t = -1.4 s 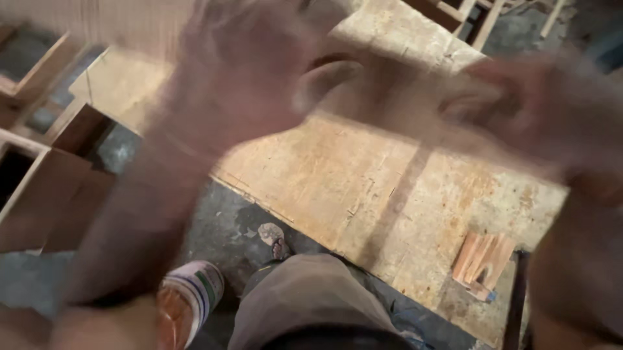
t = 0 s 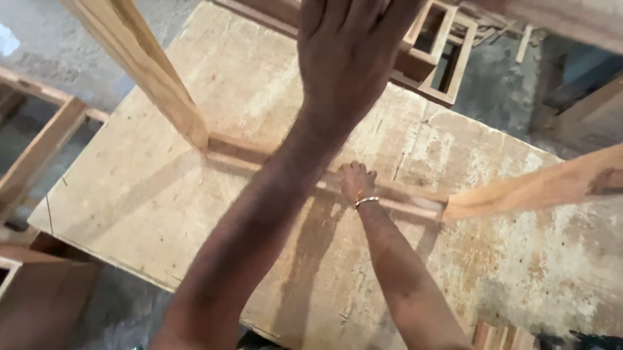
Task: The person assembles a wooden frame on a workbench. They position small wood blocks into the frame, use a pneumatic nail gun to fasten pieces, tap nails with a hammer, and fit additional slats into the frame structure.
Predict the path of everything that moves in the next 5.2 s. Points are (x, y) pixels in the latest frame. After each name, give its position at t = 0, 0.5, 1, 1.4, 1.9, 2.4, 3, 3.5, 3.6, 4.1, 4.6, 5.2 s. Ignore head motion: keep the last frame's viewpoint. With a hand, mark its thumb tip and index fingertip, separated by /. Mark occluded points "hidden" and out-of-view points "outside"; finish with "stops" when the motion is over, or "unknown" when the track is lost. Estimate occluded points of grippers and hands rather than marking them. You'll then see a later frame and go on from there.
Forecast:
rectangular wooden frame: (326, 180) (316, 249) (378, 307) (320, 266) (291, 258) stops
small wood block: hidden hidden hidden hidden hidden outside (421, 340) (422, 327) stops
left hand: (402, 5)/outside (453, 191)/(505, 177) outside outside outside outside (388, 327)/(382, 309) (387, 315)/(389, 299) (387, 318)/(391, 300) (386, 316)/(393, 299) outside outside
right hand: (341, 182)/(340, 170) (341, 246)/(338, 229) (334, 268)/(336, 252) (331, 288)/(333, 269) outside outside (426, 336)/(420, 329) (437, 324)/(429, 330) (437, 322)/(430, 331) (435, 329)/(426, 337) outside outside

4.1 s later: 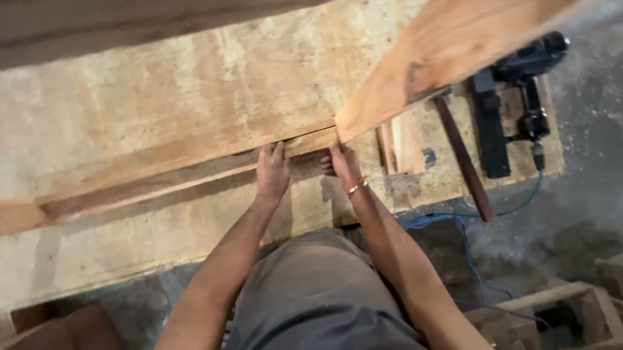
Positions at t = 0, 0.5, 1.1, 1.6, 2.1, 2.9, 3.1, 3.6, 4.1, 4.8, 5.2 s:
black pneumatic nail gun: (516, 92) (516, 92) (509, 77) (555, 138) (391, 195) (347, 132) (333, 133) (320, 134) (337, 150) (410, 206) (414, 202)
small wood block: (311, 143) (309, 141) (309, 141) (309, 141) (312, 142) (303, 145) (298, 140) stops
small wood block: (407, 144) (407, 144) (407, 144) (407, 144) (407, 144) (407, 144) (407, 144) (407, 144) (407, 144) (399, 127) (390, 132)
left hand: (286, 158)/(282, 139) (392, 172)/(395, 165) (459, 157)/(466, 156) (368, 168)/(369, 165) (299, 152)/(300, 126) (304, 149)/(300, 124) (289, 155)/(275, 122) (271, 171)/(252, 129) (266, 172)/(250, 131) (407, 144)/(381, 127) (396, 152)/(372, 140)
right hand: (331, 138)/(328, 149) (433, 125)/(429, 130) (508, 87)/(514, 71) (526, 153)/(514, 149) (381, 218)/(384, 215) (340, 160)/(345, 162) (332, 164)/(337, 167) (326, 166)/(332, 169) (338, 178)/(342, 170) (404, 233)/(410, 212) (413, 227)/(409, 215)

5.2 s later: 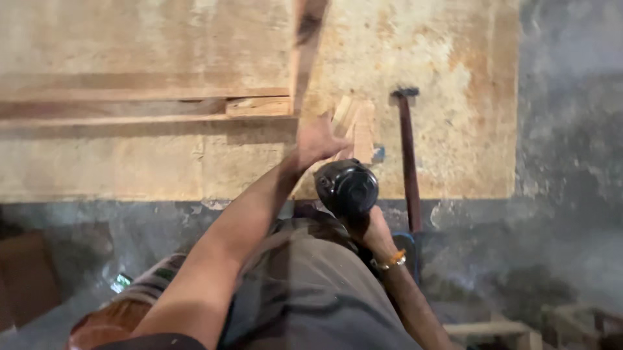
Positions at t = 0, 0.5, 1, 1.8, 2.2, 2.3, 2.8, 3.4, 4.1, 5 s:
black pneumatic nail gun: (348, 192) (272, 162) (85, 143) (113, 141) (108, 132) (109, 131) (115, 141) (70, 116) (8, 98) (32, 105)
small wood block: (342, 119) (182, 157) (30, 134) (32, 106) (32, 107) (33, 107) (56, 111) (48, 112) (6, 116) (6, 116)
left hand: (345, 141)/(329, 125) (193, 162)/(198, 162) (53, 128)/(74, 137) (36, 104)/(52, 111) (42, 116)/(50, 124) (49, 123)/(48, 118) (63, 125)/(39, 90) (54, 120)/(40, 88) (8, 127)/outside (12, 120)/outside
right hand: (342, 217)/(342, 205) (274, 194)/(273, 177) (93, 171)/(89, 159) (114, 165)/(121, 163) (111, 155)/(114, 154) (112, 157)/(113, 154) (115, 167)/(113, 158) (71, 142)/(78, 145) (16, 127)/(26, 130) (34, 134)/(44, 133)

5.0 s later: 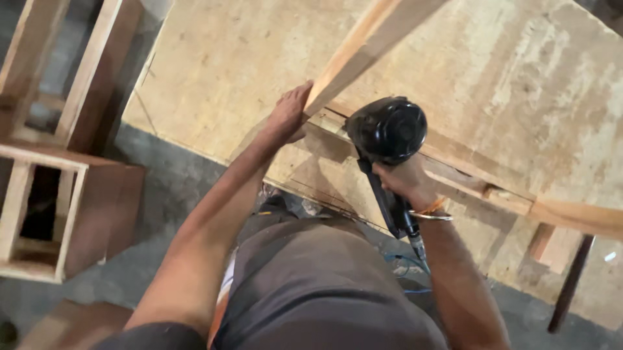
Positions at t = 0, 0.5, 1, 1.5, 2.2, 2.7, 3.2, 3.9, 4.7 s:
black pneumatic nail gun: (387, 144) (417, 200) (519, 279) (548, 309) (546, 301) (524, 266) (508, 227) (516, 208) (476, 181)
small wood block: (547, 244) (547, 244) (547, 244) (547, 246) (486, 233) (432, 169) (428, 168) (425, 168) (409, 160)
left hand: (306, 119)/(310, 81) (305, 148)/(303, 134) (449, 226)/(452, 221) (531, 246)/(519, 239) (478, 242)/(467, 224) (418, 179)/(430, 163) (413, 176)/(428, 151) (413, 179)/(427, 150) (397, 170)/(403, 138)
right hand: (376, 166)/(376, 165) (394, 219)/(395, 217) (469, 282)/(471, 278) (500, 306)/(498, 311) (501, 303)/(503, 296) (485, 276)/(488, 259) (467, 243)/(488, 220) (477, 220)/(477, 223) (445, 201)/(445, 197)

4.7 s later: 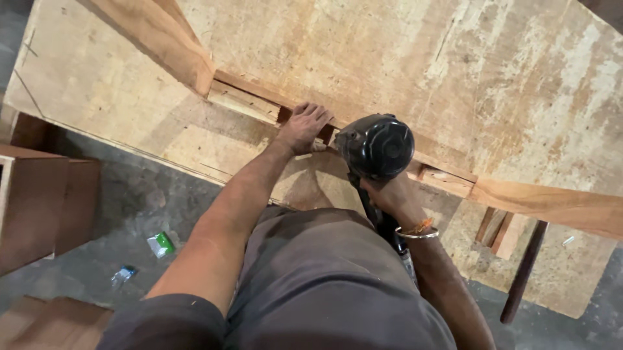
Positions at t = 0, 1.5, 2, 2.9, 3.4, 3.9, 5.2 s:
rectangular wooden frame: (336, 128) (336, 128) (336, 128) (336, 128) (336, 128) (346, 126) (375, 148)
black pneumatic nail gun: (376, 156) (474, 273) (517, 290) (542, 221) (554, 236) stops
left hand: (328, 151)/(331, 116) (432, 227)/(433, 224) (492, 240)/(495, 234) (481, 221)/(482, 219) (487, 202)/(480, 199) (509, 208)/(519, 175) outside
right hand: (363, 180)/(366, 176) (445, 285)/(449, 279) (485, 304)/(493, 293) (511, 219)/(530, 212) (468, 206)/(481, 198) (479, 190)/(489, 193) (585, 218)/(596, 190)

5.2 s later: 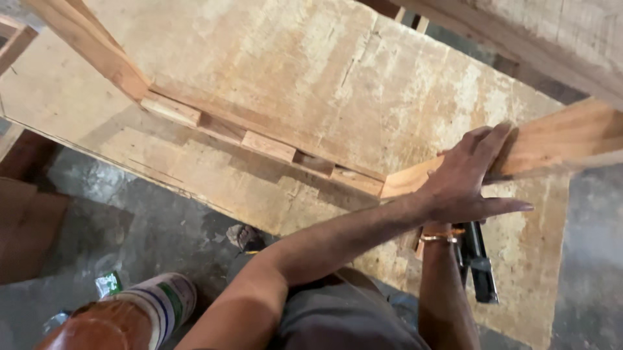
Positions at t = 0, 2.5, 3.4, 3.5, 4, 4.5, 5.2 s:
rectangular wooden frame: (268, 136) (308, 78) (238, 31) (242, 15) (322, 15) outside outside
right hand: (447, 184)/(448, 157) (271, 79)/(315, 59) (182, 119)/(204, 93) (187, 119)/(206, 96) (280, 78)/(339, 38) (347, 71)/outside outside

